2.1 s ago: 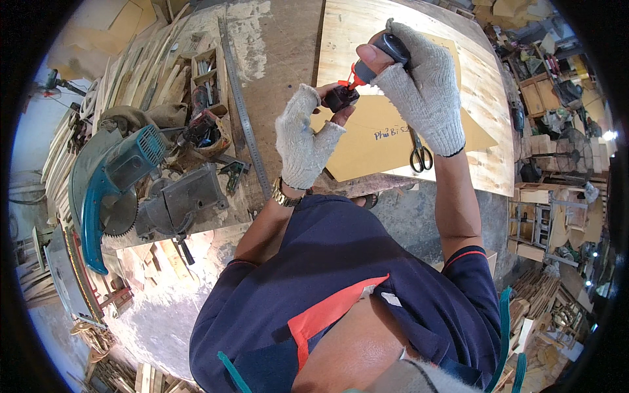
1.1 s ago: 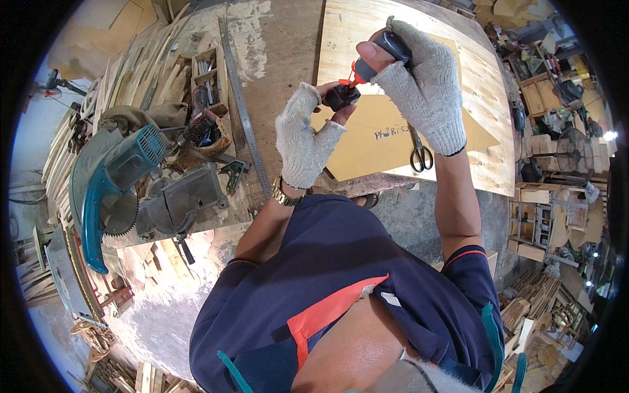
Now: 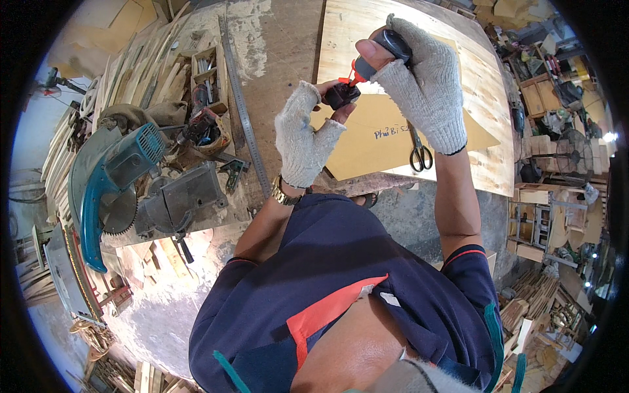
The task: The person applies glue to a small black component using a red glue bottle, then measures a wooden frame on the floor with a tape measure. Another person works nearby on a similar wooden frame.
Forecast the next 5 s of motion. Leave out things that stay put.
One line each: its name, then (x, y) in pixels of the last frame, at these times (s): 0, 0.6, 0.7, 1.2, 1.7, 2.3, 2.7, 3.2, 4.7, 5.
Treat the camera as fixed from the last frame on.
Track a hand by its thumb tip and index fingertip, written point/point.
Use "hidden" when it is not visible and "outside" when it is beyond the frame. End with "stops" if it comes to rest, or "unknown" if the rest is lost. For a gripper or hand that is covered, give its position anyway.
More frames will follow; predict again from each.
grey glue bottle with red nozzle: (380, 54) (381, 54) (380, 53) (380, 53) (381, 53) (381, 52) (382, 52) (371, 59) (334, 73) (333, 71)
small black component: (342, 95) (342, 95) (341, 94) (342, 95) (341, 95) (341, 93) (341, 93) (332, 97) (301, 106) (300, 105)
left hand: (348, 106)/(335, 83) (352, 105)/(335, 83) (352, 105)/(335, 83) (352, 106)/(335, 85) (350, 106)/(335, 84) (350, 104)/(334, 83) (350, 104)/(333, 83) (342, 107)/(325, 86) (313, 116)/(295, 107) (313, 114)/(298, 97)
right hand: (356, 46)/(371, 48) (357, 45)/(372, 47) (355, 45)/(371, 46) (356, 45)/(371, 47) (358, 44)/(372, 48) (358, 42)/(373, 45) (357, 41)/(373, 44) (348, 48)/(363, 51) (317, 66)/(330, 66) (314, 64)/(329, 63)

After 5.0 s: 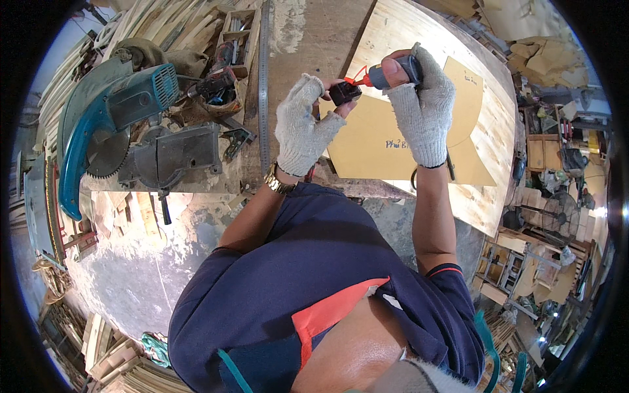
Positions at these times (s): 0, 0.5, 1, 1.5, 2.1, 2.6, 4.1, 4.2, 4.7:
grey glue bottle with red nozzle: (391, 74) (397, 73) (365, 108) (360, 130) (352, 135) (377, 163) (374, 184) stops
small black component: (344, 93) (342, 89) (293, 105) (288, 129) (296, 134) (304, 139) stops
left hand: (349, 107)/(340, 85) (348, 102)/(335, 80) (300, 111)/(290, 103) (292, 135)/(282, 125) (351, 120)/(351, 115) (409, 158)/(411, 150) (397, 187)/(382, 181) (397, 188)/(381, 181) (396, 175)/(389, 177)
right hand: (378, 60)/(388, 64) (408, 57)/(396, 67) (379, 100)/(368, 106) (370, 124)/(360, 128) (364, 128)/(356, 136) (390, 155)/(378, 170) (385, 170)/(376, 184) (385, 170)/(376, 185) (394, 170)/(380, 190)

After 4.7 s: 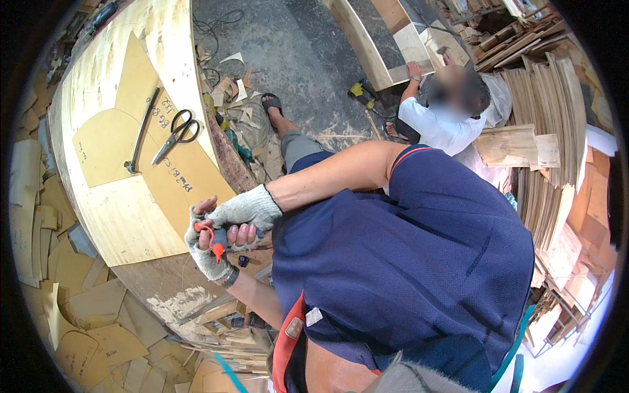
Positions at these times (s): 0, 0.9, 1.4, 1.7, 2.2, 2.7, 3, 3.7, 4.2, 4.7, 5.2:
grey glue bottle with red nozzle: (222, 240) (206, 199) (206, 196) (204, 198) (206, 196) (202, 199) (203, 201) (200, 205) (200, 205) (202, 207) (217, 177)
left hand: (203, 234)/(209, 214) (259, 207)/(257, 201) (259, 206)/(258, 201) (259, 205)/(258, 201) (258, 201)/(257, 197) (258, 199)/(258, 196) (260, 198)/(260, 194) (260, 205)/(260, 202) (259, 204)/(259, 202) (261, 199)/(261, 198) (245, 188)/(236, 183)
right hand: (201, 230)/(225, 234) (191, 186)/(200, 202) (192, 185)/(200, 203) (191, 187)/(196, 206) (190, 186)/(195, 203) (188, 189)/(192, 208) (188, 192)/(194, 209) (188, 195)/(192, 215) (188, 196)/(193, 214) (191, 197)/(198, 214) (221, 153)/(223, 169)

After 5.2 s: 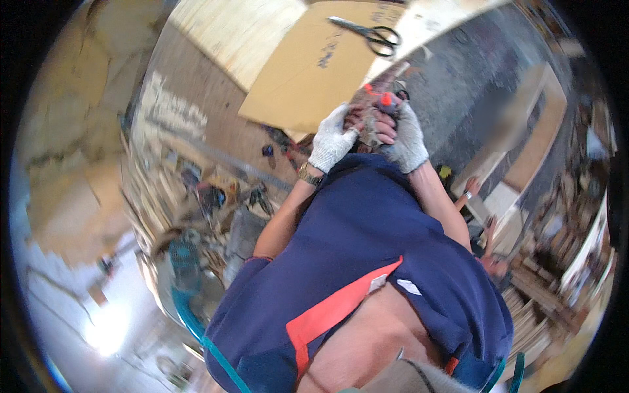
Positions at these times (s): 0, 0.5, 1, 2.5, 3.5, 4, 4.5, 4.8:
grey glue bottle with red nozzle: (388, 105) (323, 124) (252, 128) (242, 144) (242, 144) hidden hidden hidden
left hand: (362, 127)/(360, 115) (341, 131)/(326, 114) (269, 122)/(260, 122) (363, 162)/(358, 164) (420, 112)/(418, 106) (458, 0)/outside outside outside
right hand: (393, 94)/(383, 103) (336, 103)/(323, 115) (342, 100)/(334, 118) (423, 233)/(417, 235) (410, 212)/(407, 212) (450, 156)/(443, 157) (465, 145)/(459, 151) (498, 109)/(495, 114)

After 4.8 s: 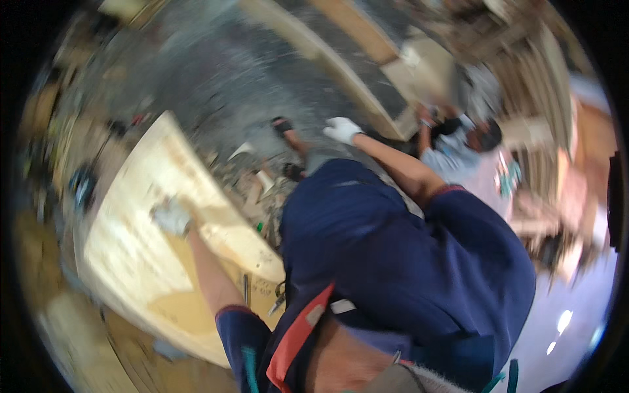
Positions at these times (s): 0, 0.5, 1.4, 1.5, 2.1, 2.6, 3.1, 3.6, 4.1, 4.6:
dark tape measure: hidden hidden hidden hidden (208, 189) (208, 189) (208, 189) (208, 189) (223, 172) (340, 140)
left hand: (173, 198)/(160, 199) (176, 201)/(159, 212) (171, 208)/(156, 216) (171, 207)/(156, 216) (166, 206)/(152, 217) (160, 210)/(147, 220) (156, 208)/(144, 219) (159, 202)/(146, 214) (162, 201)/(150, 213) (160, 187)/(149, 198)
right hand: (325, 132)/(328, 127) (209, 159)/(207, 152) (188, 190)/(187, 185) (187, 190)/(186, 185) (198, 167)/(195, 163) (210, 194)/(208, 193) (186, 220)/(187, 221) (187, 206)/(190, 212) (213, 188)/(215, 190) (324, 154)/(328, 156)

